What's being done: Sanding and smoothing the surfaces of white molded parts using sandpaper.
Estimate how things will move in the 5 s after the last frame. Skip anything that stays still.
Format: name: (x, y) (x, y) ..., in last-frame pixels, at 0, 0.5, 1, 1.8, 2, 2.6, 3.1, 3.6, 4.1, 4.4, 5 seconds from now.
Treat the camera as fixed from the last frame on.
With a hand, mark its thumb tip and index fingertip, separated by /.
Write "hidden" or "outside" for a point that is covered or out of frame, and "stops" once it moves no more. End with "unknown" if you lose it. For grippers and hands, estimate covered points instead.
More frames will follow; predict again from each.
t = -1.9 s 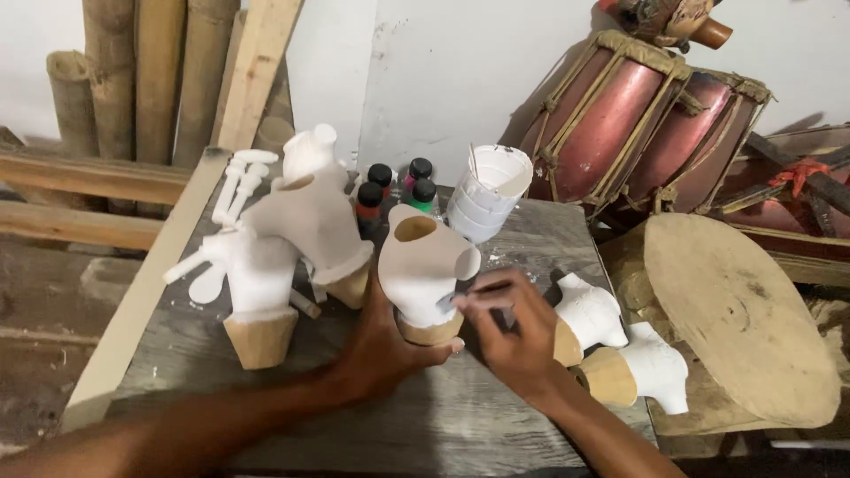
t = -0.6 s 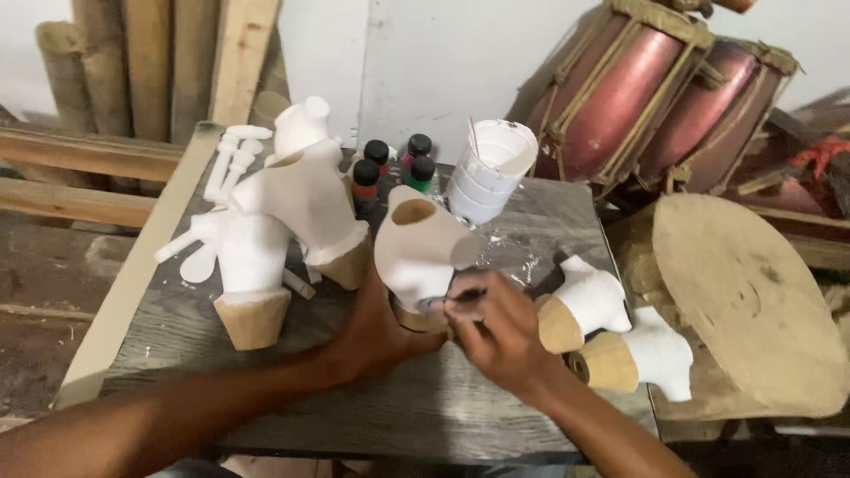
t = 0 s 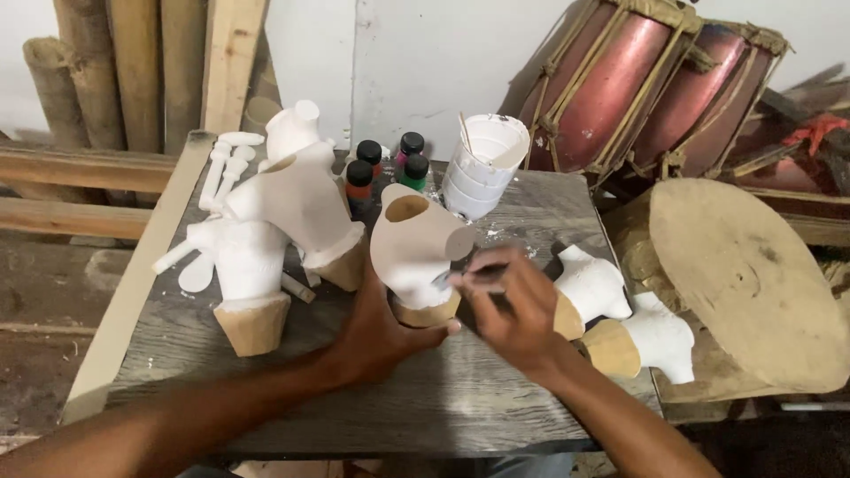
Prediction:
white puppet torso with wooden base: (418, 255) (419, 251) (423, 243) (420, 242) (420, 243) (415, 246) (416, 246) (420, 251) (428, 249) stops
small gray sandpaper piece: (445, 280) (443, 281) (440, 276) (435, 282) (447, 267) (428, 294) (477, 265) (491, 269) (483, 283) (486, 280) (471, 282)
left hand: (456, 324)/(404, 237) (458, 311)/(397, 220) (465, 286)/(416, 226) (458, 321)/(407, 234) (456, 314)/(407, 230) (452, 316)/(408, 236) (462, 316)/(404, 227) (446, 287)/(400, 227) (469, 330)/(419, 238) (466, 313)/(428, 246) (461, 320)/(431, 253)
right hand: (453, 283)/(458, 294) (454, 283)/(460, 294) (451, 276)/(459, 286) (451, 278)/(458, 288) (457, 271)/(462, 284) (448, 283)/(453, 292) (474, 255)/(486, 266) (473, 261)/(481, 262) (468, 283)/(477, 274) (472, 277)/(474, 276) (466, 280)/(463, 277)

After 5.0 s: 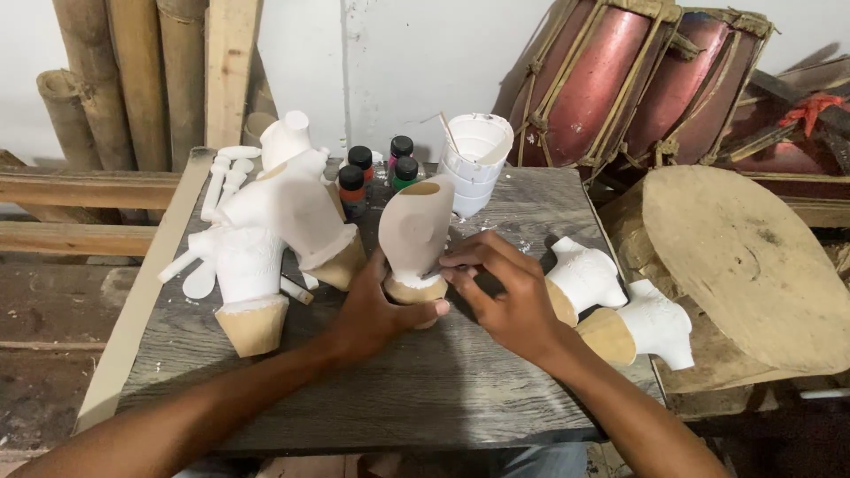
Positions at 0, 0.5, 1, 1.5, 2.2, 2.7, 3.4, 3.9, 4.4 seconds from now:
white puppet torso with wooden base: (416, 239) (410, 243) (404, 241) (404, 246) (405, 246) (404, 246) (404, 250) (402, 251) (401, 244)
small gray sandpaper piece: (450, 270) (429, 286) (418, 297) (421, 295) (433, 280) (427, 289) (420, 302) (414, 304) (419, 295)
left hand: (447, 308)/(417, 248) (453, 293)/(429, 251) (446, 297)/(430, 261) (447, 293)/(426, 262) (457, 312)/(422, 252) stops
right hand: (446, 267)/(442, 265) (440, 273)/(442, 273) (436, 284)/(435, 286) (442, 282)/(437, 284) (444, 279)/(440, 282) (447, 289)/(435, 291) (446, 296)/(434, 289) (436, 296)/(433, 293) (439, 278)/(447, 284)

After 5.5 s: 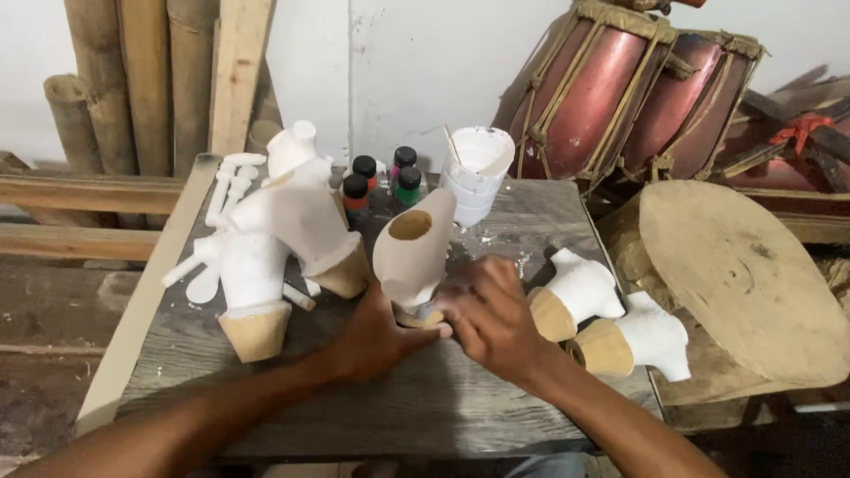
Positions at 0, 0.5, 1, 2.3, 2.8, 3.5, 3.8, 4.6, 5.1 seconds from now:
white puppet torso with wooden base: (413, 256) (410, 263) (414, 264) (411, 265) (429, 266) (412, 259) stops
small gray sandpaper piece: (426, 309) (423, 314) (434, 300) (444, 284) (461, 285) (432, 297) (423, 300) (419, 306) (440, 288)
left hand: (459, 303)/(417, 254) (457, 332)/(420, 273) (459, 327)/(426, 275) (460, 311)/(411, 265) (454, 332)/(416, 262) (453, 319)/(412, 321) (455, 316)/(410, 282) (452, 314)/(407, 275) (447, 321)/(407, 306)
right hand: (451, 302)/(446, 305) (446, 301)/(445, 306) (446, 295)/(446, 295) (458, 278)/(454, 285) (469, 274)/(469, 281) (451, 290)/(446, 293) (442, 297)/(436, 303) (442, 298)/(439, 300) (461, 281)/(456, 283)

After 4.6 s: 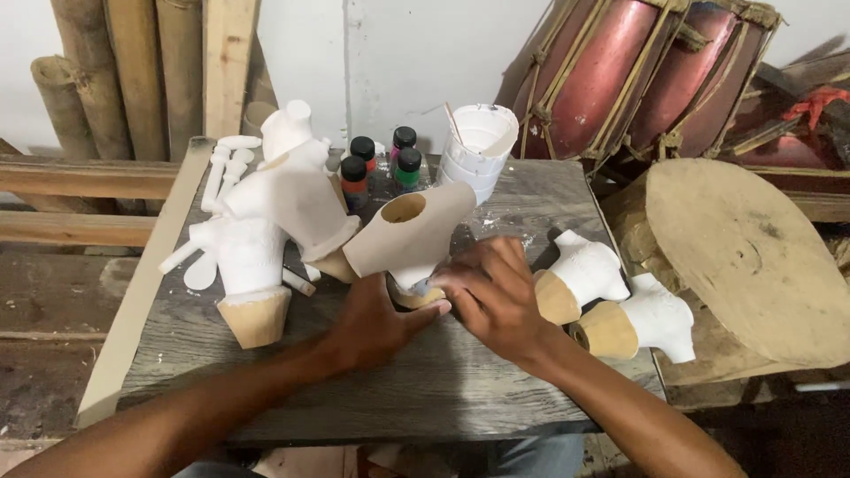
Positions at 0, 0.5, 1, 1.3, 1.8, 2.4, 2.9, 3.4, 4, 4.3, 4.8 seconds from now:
white puppet torso with wooden base: (412, 242) (418, 243) (421, 249) (419, 244) (429, 252) (423, 246) (417, 241) (421, 245) (405, 244) (405, 244) (411, 254)
small gray sandpaper piece: (422, 287) (445, 269) (436, 275) (432, 279) (450, 260) (438, 262) (430, 280) (439, 267) (425, 283) (439, 270) (444, 264)
left hand: (457, 296)/(410, 255) (451, 303)/(410, 287) (457, 297)/(416, 258) (437, 308)/(431, 279) (443, 310)/(426, 272) (453, 304)/(416, 259) (445, 283)/(417, 263) (457, 302)/(413, 254) (456, 298)/(413, 256) (459, 297)/(416, 257) (466, 307)/(424, 268)
right hand: (447, 279)/(443, 281) (465, 262)/(461, 264) (459, 269)/(456, 270) (458, 273)/(450, 272) (476, 251)/(466, 256) (469, 268)/(455, 269) (459, 277)/(447, 275) (461, 270)/(453, 272) (447, 280)/(442, 281) (452, 274)/(451, 275) (467, 266)/(460, 274)

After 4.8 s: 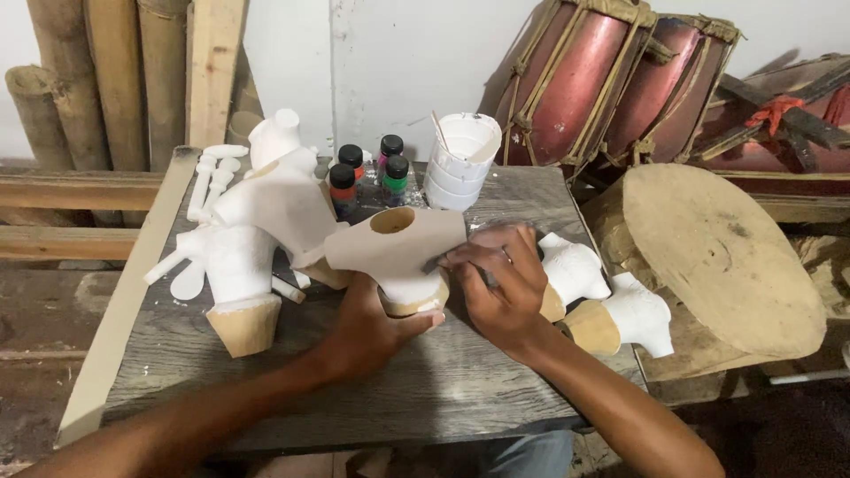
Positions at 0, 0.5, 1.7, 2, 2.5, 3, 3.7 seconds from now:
small gray sandpaper piece: (434, 263) (419, 286) (415, 284) (437, 262) (417, 297) (412, 296) (450, 262)
left hand: (457, 303)/(414, 267) (463, 302)/(418, 269) (459, 314)/(413, 262) (460, 317)/(415, 258) (457, 321)/(413, 251) (444, 302)/(413, 247) (434, 311)/(402, 222)
right hand: (457, 264)/(450, 272) (451, 276)/(442, 282) (435, 279)/(433, 279) (457, 254)/(461, 271) (439, 285)/(434, 290) (432, 290)/(429, 292) (444, 264)/(445, 270)

